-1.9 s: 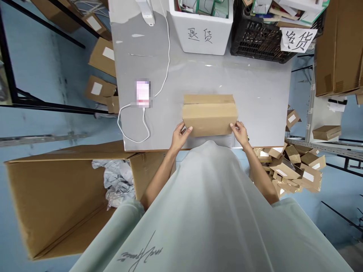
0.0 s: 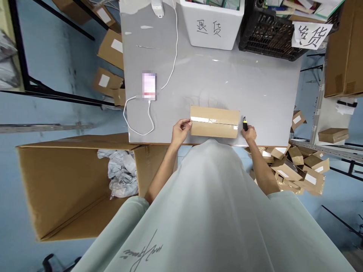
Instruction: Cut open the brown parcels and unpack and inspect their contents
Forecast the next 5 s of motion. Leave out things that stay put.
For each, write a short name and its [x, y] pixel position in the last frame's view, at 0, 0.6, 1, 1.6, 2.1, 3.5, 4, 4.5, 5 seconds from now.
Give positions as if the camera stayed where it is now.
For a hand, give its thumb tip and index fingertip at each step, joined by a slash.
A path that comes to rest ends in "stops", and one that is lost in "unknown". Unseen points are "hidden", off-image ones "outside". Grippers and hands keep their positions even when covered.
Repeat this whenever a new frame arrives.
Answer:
small brown cardboard box: [214, 122] [214, 121] [213, 120] [213, 121] [213, 121] [213, 124] [214, 120] [216, 114] [215, 109]
black and yellow utility knife: [245, 125] [206, 123] [200, 122] [197, 117] [252, 124] hidden [251, 127] stops
white foam wrapping sheet: hidden hidden hidden hidden hidden hidden [217, 122] [222, 111] [225, 110]
left hand: [192, 122]/[190, 121] [192, 122]/[193, 114] [193, 125]/[195, 114] [194, 123]/[194, 113] [193, 123]/[190, 114] [207, 136]/[212, 128] [210, 130]/[215, 130] [207, 132]/[207, 137] [223, 114]/[209, 102]
right hand: [245, 130]/[246, 127] [206, 125]/[205, 120] [205, 124]/[203, 119] [206, 120]/[203, 120] [254, 126]/[252, 126] [226, 125]/[222, 114] [228, 114]/[226, 109] [239, 104]/[239, 103] [236, 114]/[236, 115]

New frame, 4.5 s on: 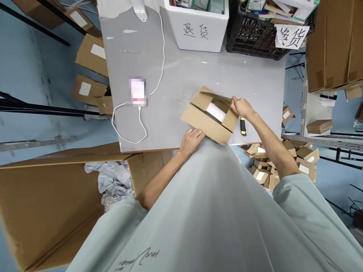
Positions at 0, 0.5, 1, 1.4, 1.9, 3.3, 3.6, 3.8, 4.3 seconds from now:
small brown cardboard box: [210, 115] [208, 111] [212, 110] [214, 112] [215, 112] [218, 107] [216, 108] [214, 112] [212, 111]
white foam wrapping sheet: [216, 112] [219, 110] [222, 109] [225, 108] hidden [216, 108] [216, 108] [215, 108] [214, 110]
left hand: [203, 134]/[204, 139] [217, 115]/[202, 104] [205, 107]/[200, 105] [202, 106]/[197, 103] [205, 105]/[200, 104] [228, 140]/[223, 137] [224, 137]/[223, 137] [223, 136]/[223, 134] [209, 124]/[207, 116]
right hand: [232, 103]/[231, 103] [230, 114]/[230, 114] [227, 110]/[227, 105] [229, 99]/[227, 98] [225, 95]/[229, 89] [227, 76]/[229, 72] [222, 84]/[223, 84] [204, 115]/[216, 108] [205, 121]/[215, 108]

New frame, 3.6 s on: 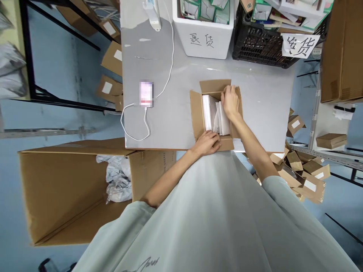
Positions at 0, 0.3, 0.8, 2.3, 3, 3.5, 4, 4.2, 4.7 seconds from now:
small brown cardboard box: [216, 115] [213, 119] [211, 118] hidden [281, 112] stops
white foam wrapping sheet: [215, 115] [215, 115] [213, 116] [323, 148] [224, 144] [207, 123] [202, 121] [202, 120] [199, 121]
white square picture frame: hidden hidden hidden hidden [228, 145] [208, 126] [202, 121] [200, 120] [196, 121]
left hand: [220, 145]/[219, 144] [219, 143]/[219, 142] [206, 131]/[204, 122] unknown
right hand: [222, 92]/[224, 92] [203, 121]/[216, 114] [204, 127]/[216, 115] [326, 176]/[328, 168] [242, 150]/[233, 142] [216, 127]/[213, 129] [213, 122]/[214, 126] [218, 121]/[220, 127] [215, 120]/[216, 120]

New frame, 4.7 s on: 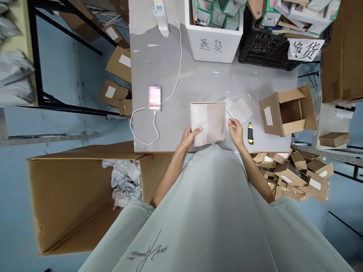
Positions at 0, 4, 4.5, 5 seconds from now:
white foam wrapping sheet: [211, 123] [233, 120] [236, 118] [237, 117]
left hand: [203, 127]/[201, 127] [204, 127]/[202, 119] unknown
right hand: [227, 122]/[227, 121] [246, 117]/[246, 120] [245, 117]/[242, 118] [254, 114]/[250, 116]

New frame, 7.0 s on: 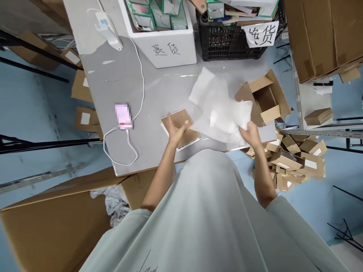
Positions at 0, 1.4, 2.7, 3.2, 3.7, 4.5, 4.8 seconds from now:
white foam wrapping sheet: [220, 108] [254, 106] [269, 110] stops
white square picture frame: hidden [193, 122] [184, 124] [181, 129] [186, 129] [193, 129] [198, 126]
right hand: [238, 126]/[239, 123] [251, 102]/[254, 102] [197, 130]/[205, 129] [207, 128]/[207, 127] [206, 133]/[207, 118] [212, 135]/[213, 121] [198, 139]/[200, 129]

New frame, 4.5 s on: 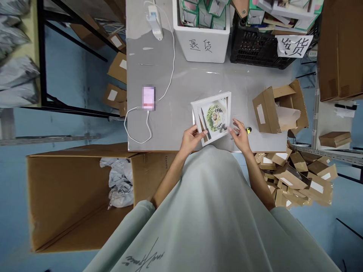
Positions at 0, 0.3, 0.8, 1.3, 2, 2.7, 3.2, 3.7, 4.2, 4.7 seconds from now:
white square picture frame: [212, 119] [219, 116] [211, 119] [207, 133] [219, 119] [219, 98] [257, 17] outside outside outside
left hand: [208, 131]/[207, 129] [221, 141]/[220, 126] [195, 130]/[195, 121] [192, 125]/[190, 127] [195, 122]/[193, 119] [205, 103]/[202, 106] [233, 45]/[226, 36] outside [205, 87]/[203, 84] [198, 129]/[195, 128]
right hand: [227, 129]/[229, 118] [214, 130]/[216, 122] [221, 129]/[221, 122] [225, 128]/[222, 129] [222, 125]/[226, 123] [230, 115]/[231, 120] [264, 54]/[264, 52] outside [231, 86]/[232, 87] [210, 127]/[215, 128]

